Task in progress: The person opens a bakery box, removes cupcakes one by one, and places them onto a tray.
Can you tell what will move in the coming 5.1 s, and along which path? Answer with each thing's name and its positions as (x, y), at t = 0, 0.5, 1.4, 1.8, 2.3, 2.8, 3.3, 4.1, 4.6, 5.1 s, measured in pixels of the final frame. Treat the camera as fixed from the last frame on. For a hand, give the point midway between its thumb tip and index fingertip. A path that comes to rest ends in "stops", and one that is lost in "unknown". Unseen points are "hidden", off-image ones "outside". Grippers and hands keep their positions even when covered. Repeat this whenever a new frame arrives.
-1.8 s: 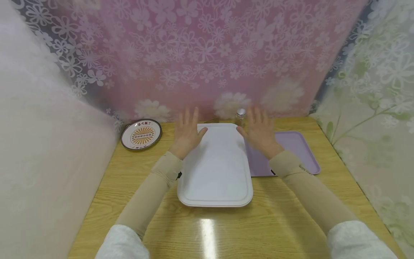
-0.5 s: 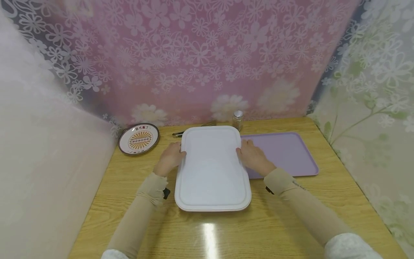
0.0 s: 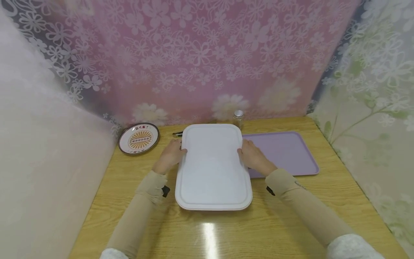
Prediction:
white box lid: (213, 165) (206, 163) (175, 165) (161, 169) (144, 177) (135, 185) (134, 190) (139, 194) (140, 198) (138, 203)
left hand: (189, 143) (183, 142) (152, 144) (138, 147) (122, 154) (111, 163) (110, 168) (113, 179) (112, 182) (112, 185)
right hand: (244, 147) (239, 140) (206, 146) (193, 150) (177, 158) (170, 169) (166, 177) (165, 185) (163, 189) (163, 193)

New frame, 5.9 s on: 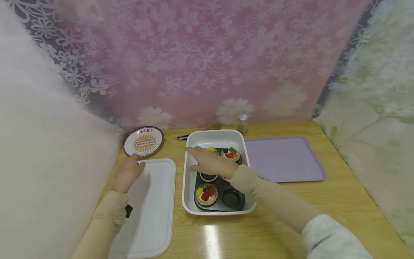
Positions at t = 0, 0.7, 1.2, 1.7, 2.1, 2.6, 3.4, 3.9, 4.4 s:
tan cupcake with berries and green leaf: (230, 155) (230, 155) (230, 155) (229, 155) (229, 156) (229, 153) (255, 133) (256, 138) (253, 141)
left hand: (147, 160) (194, 150) (195, 152) stops
right hand: (191, 158) (231, 149) (229, 152) (231, 157) (233, 157) (230, 151) (257, 131) (258, 137) (255, 140)

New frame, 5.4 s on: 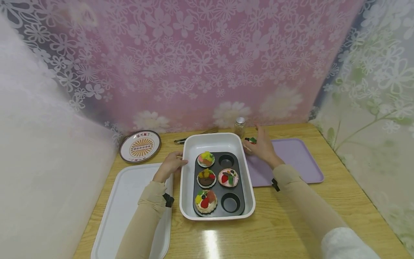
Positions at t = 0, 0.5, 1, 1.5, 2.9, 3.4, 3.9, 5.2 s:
pink frosted strawberry cupcake: (228, 178) (228, 178) (227, 178) (227, 179) (228, 170) (249, 145) (272, 138) (269, 144)
right hand: (253, 133) (230, 164) (228, 179) (229, 181) (228, 171) (249, 145) (271, 136) (270, 141)

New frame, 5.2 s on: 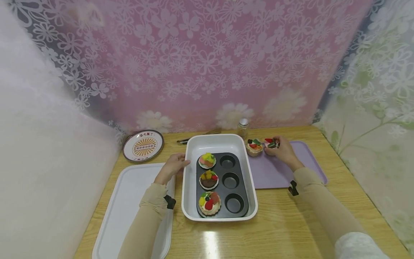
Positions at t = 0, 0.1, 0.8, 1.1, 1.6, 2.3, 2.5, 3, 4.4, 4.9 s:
right hand: (273, 143) (273, 143) (263, 127) (237, 128) (219, 146) (212, 160) (211, 161) (210, 162) (209, 162) (212, 156)

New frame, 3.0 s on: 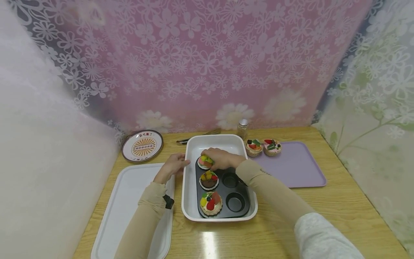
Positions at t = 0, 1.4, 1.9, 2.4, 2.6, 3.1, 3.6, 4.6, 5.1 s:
cupcake with yellow, green and orange fruit: (206, 162) (205, 160) (209, 155) (237, 136) (254, 133) (286, 129) (294, 137) (295, 146) (296, 146)
right hand: (210, 163) (209, 162) (212, 156) (239, 137) (255, 134) (288, 128) (297, 135) (299, 143) (299, 141)

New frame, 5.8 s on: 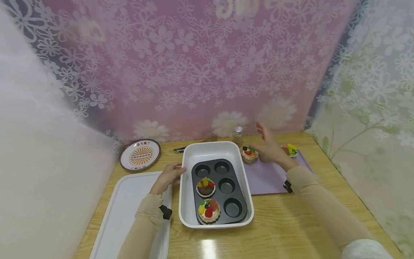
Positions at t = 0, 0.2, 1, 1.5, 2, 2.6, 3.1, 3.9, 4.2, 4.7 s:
chocolate cupcake with fruit topping: (206, 187) (206, 187) (206, 187) (206, 187) (205, 187) (205, 187) (205, 187) (206, 174) (215, 162) (237, 150)
right hand: (256, 132) (239, 141) (207, 171) (203, 180) (205, 189) (207, 187) (207, 186) (207, 173) (217, 161) (238, 150)

